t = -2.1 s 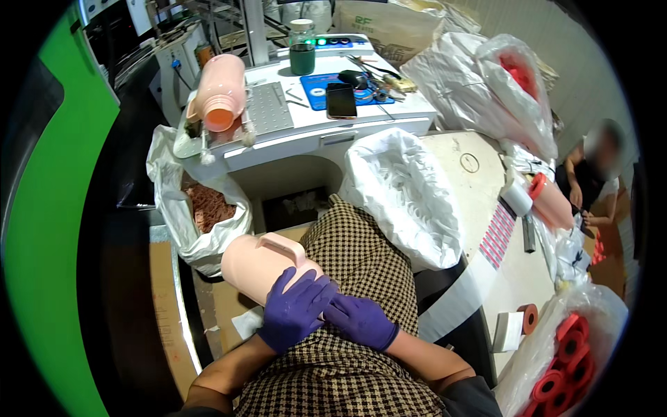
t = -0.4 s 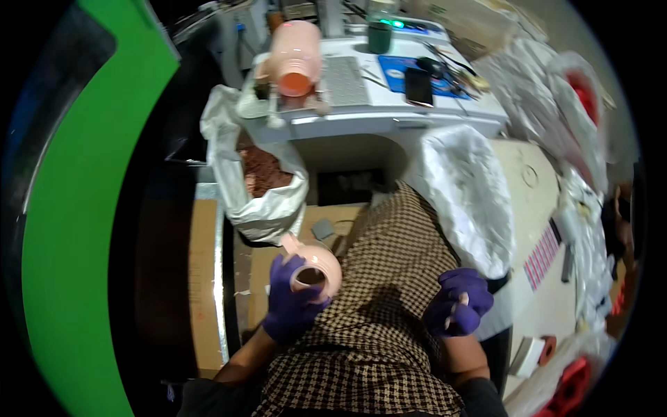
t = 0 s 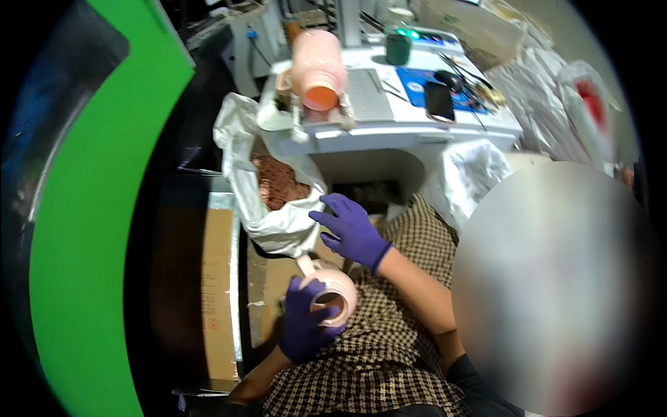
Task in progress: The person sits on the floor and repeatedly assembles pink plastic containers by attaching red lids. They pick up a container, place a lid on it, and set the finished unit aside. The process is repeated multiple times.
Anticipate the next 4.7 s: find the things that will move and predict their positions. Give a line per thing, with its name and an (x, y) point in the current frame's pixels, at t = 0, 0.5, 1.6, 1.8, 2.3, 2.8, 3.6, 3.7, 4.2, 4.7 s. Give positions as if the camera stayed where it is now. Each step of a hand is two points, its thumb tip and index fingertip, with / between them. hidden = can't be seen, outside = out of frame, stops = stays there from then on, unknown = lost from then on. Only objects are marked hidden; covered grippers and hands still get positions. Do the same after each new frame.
pink plastic container with handle: (328, 295) (371, 277) (366, 273) (367, 270) (372, 268) (356, 258) (410, 283) (413, 281) (416, 281) (420, 281)
translucent white gasket ring: hidden hidden (416, 260) (393, 294) (395, 290) (385, 283) hidden hidden hidden hidden
small pink and white sticker: hidden hidden hidden hidden hidden hidden hidden hidden (524, 273) (450, 259)
left hand: (342, 322)/(337, 308) (368, 301)/(366, 281) (370, 292)/(354, 259) (377, 285)/(360, 253) (383, 286)/(369, 248) (387, 297)/(392, 264) (366, 317)/(391, 336) (365, 310)/(396, 338) (380, 315)/(398, 334) (388, 316)/(406, 334)
right hand: (326, 236)/(315, 212) (502, 248)/(506, 244) (423, 278)/(426, 272) (398, 308)/(400, 294) (391, 312)/(385, 298) (382, 299)/(379, 291) (545, 285)/(550, 279) (539, 282)/(544, 277) (525, 275)/(526, 272) (458, 256)/(458, 256)

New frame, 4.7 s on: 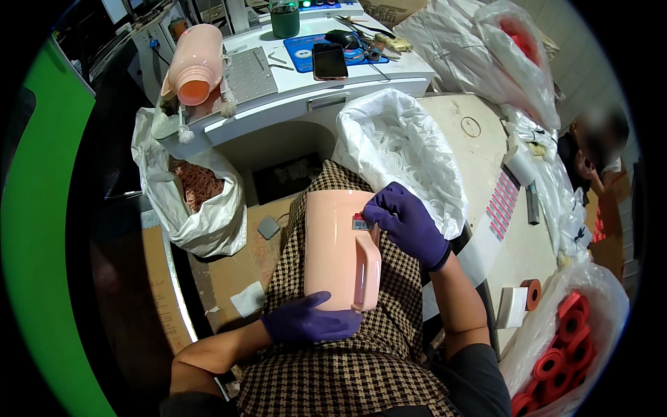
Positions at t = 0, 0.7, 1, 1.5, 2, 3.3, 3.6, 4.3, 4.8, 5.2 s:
pink plastic container with handle: (341, 250) (204, 255) (140, 232) (195, 64) stops
pink plastic container with handle: (196, 64) (196, 64) (196, 74) (406, 273) (377, 295) (361, 273) (347, 273) (292, 209) (287, 246) (327, 261)
red round lid: hidden hidden hidden hidden hidden hidden hidden (567, 340) (391, 284) (437, 251)
left hand: (322, 293)/(349, 306) (202, 311)/(173, 304) (164, 298)/(133, 295) (221, 103)/(193, 84) (220, 90)/(192, 72) (367, 205)/(372, 205) (356, 198)/(365, 196) (261, 239)/(241, 211) (257, 280)/(241, 255) (268, 269)/(267, 252)
right hand: (369, 215)/(371, 216) (252, 116)/(234, 97) (226, 112)/(217, 104) (479, 276)/(493, 249) (452, 280)/(448, 268) (505, 326)/(510, 319) (508, 392)/(511, 398) (556, 355)/(578, 347) (390, 312)/(393, 290) (451, 263)/(450, 239)

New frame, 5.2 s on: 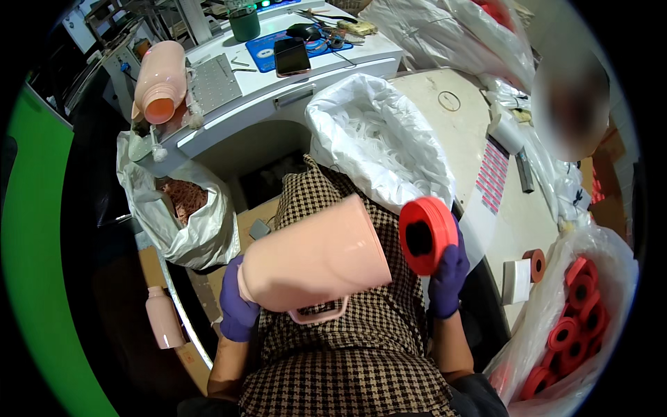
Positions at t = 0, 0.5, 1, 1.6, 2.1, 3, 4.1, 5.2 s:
pink plastic container with handle: (316, 259) (336, 259) (340, 278) (378, 307) (390, 283) (574, 201) (536, 174) hidden
pink plastic container with handle: (164, 319) (164, 319) (164, 319) (164, 319) (164, 319) (164, 319) (163, 316) (248, 270)
red round lid: (427, 236) (407, 239) (418, 260) (440, 296) (461, 284) (532, 225) (521, 186) hidden
left hand: (258, 274)/(255, 257) (257, 265)/(261, 253) (252, 261)/(258, 248) (279, 264)/(277, 248) (276, 251)/(283, 238) (343, 237)/(345, 210) (157, 333)/(160, 327) (286, 289)/(250, 250)
right hand: (443, 247)/(440, 222) (411, 275)/(417, 229) (418, 297)/(414, 253) (485, 280)/(474, 203) (488, 265)/(474, 208) (553, 246)/(548, 226) (327, 297)/(311, 284) (276, 316)/(261, 268)

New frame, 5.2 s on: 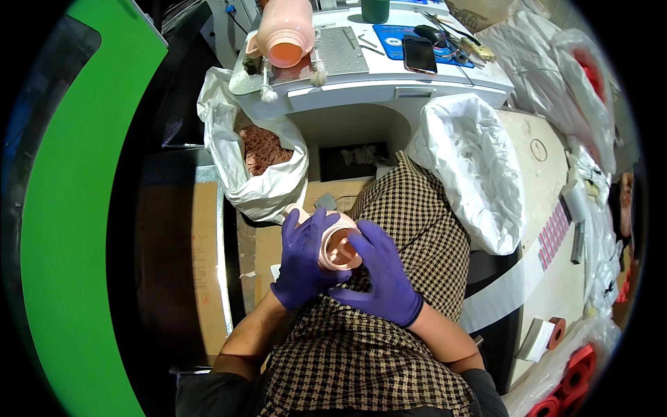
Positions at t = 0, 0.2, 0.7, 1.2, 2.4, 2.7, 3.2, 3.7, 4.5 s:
pink plastic container with handle: (331, 238) (312, 232) (279, 238) (227, 241) (333, 194) (346, 188) (266, 216) (277, 205) (473, 239)
translucent white gasket ring: hidden hidden hidden hidden hidden (485, 161) (345, 239) (360, 245) hidden
small pink plastic scrap: (340, 249) (353, 259) (385, 282) (460, 324) hidden hidden hidden hidden hidden
left hand: (353, 268)/(336, 219) (368, 278)/(359, 231) (387, 274)/(404, 237) (349, 243)/(336, 211) (350, 269)/(340, 231) (342, 258)/(324, 224) (353, 247)/(338, 195) (365, 257)/(365, 204) (382, 309)/(397, 314)
right hand: (337, 290)/(350, 240) (356, 288)/(354, 261) (388, 282)/(389, 270) (444, 324)/(440, 316) (460, 171)/(466, 168) (475, 164)/(484, 166) (354, 257)/(349, 249) (363, 264)/(357, 253) (541, 260)/(546, 257)

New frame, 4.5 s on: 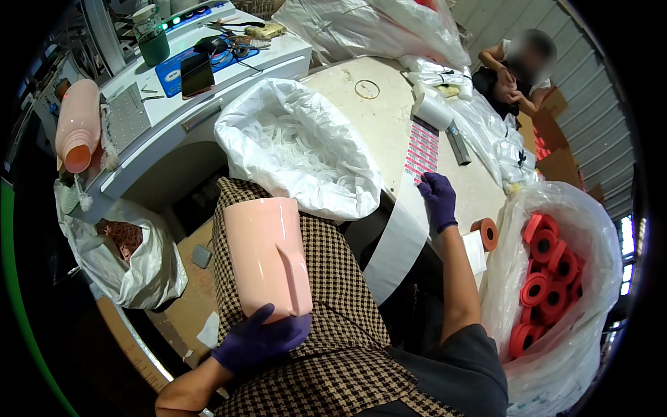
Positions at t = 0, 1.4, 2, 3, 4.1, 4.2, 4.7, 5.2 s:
pink plastic container with handle: (78, 125) (78, 125) (78, 125) (78, 125) (310, 99) (337, 113) (306, 154) (278, 318)
pink plastic container with handle: (268, 259) (252, 263) (258, 265) (227, 282) (57, 153) (59, 147) (77, 123) (73, 128)
small pink and white sticker: hidden hidden hidden hidden (250, 60) (282, 62) (249, 122) hidden
small pink and white sticker: (419, 181) (260, 224) (253, 226) (245, 230) hidden hidden hidden hidden
left hand: (284, 332)/(301, 327) (268, 309)/(295, 308) (272, 333)/(282, 328) (251, 336)/(223, 316) (101, 174)/(86, 172) (79, 159)/(76, 158) (81, 135)/(99, 138) (133, 217)/(146, 196)
right hand: (423, 183)/(426, 177) (264, 222)/(277, 214) (258, 216)/(265, 210) (253, 224)/(267, 221) (378, 182)/(395, 165) (389, 201)/(405, 188) (388, 227)/(401, 202) (350, 292)/(351, 275)

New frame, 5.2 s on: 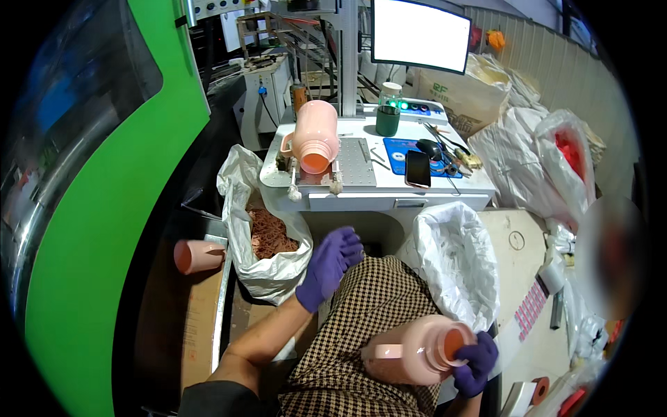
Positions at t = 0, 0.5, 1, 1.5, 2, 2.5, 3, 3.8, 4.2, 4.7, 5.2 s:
pink plastic container with handle: (419, 351) (451, 331) (403, 344) (397, 325) (425, 326) (459, 292) (477, 295) (451, 337) (588, 320) (568, 285) (568, 285)
pink plastic container with handle: (199, 256) (199, 256) (199, 256) (199, 256) (199, 256) (199, 256) (199, 256) (199, 256) (199, 256) (199, 256) (217, 269)
red round lid: hidden hidden hidden hidden (554, 395) (482, 299) (491, 303) (552, 333) (560, 337) (549, 286) (549, 286)
left hand: (337, 235)/(349, 228) (422, 336)/(427, 304) (357, 288)/(364, 266) (336, 284)/(336, 264) (341, 299)/(349, 292) (330, 311)/(333, 302) (332, 321)/(328, 300) (403, 387)/(429, 337) (393, 344)/(405, 326) (203, 302)/(192, 302) (216, 279)/(218, 285)
right hand: (453, 365)/(458, 357) (437, 342)/(455, 316) unknown

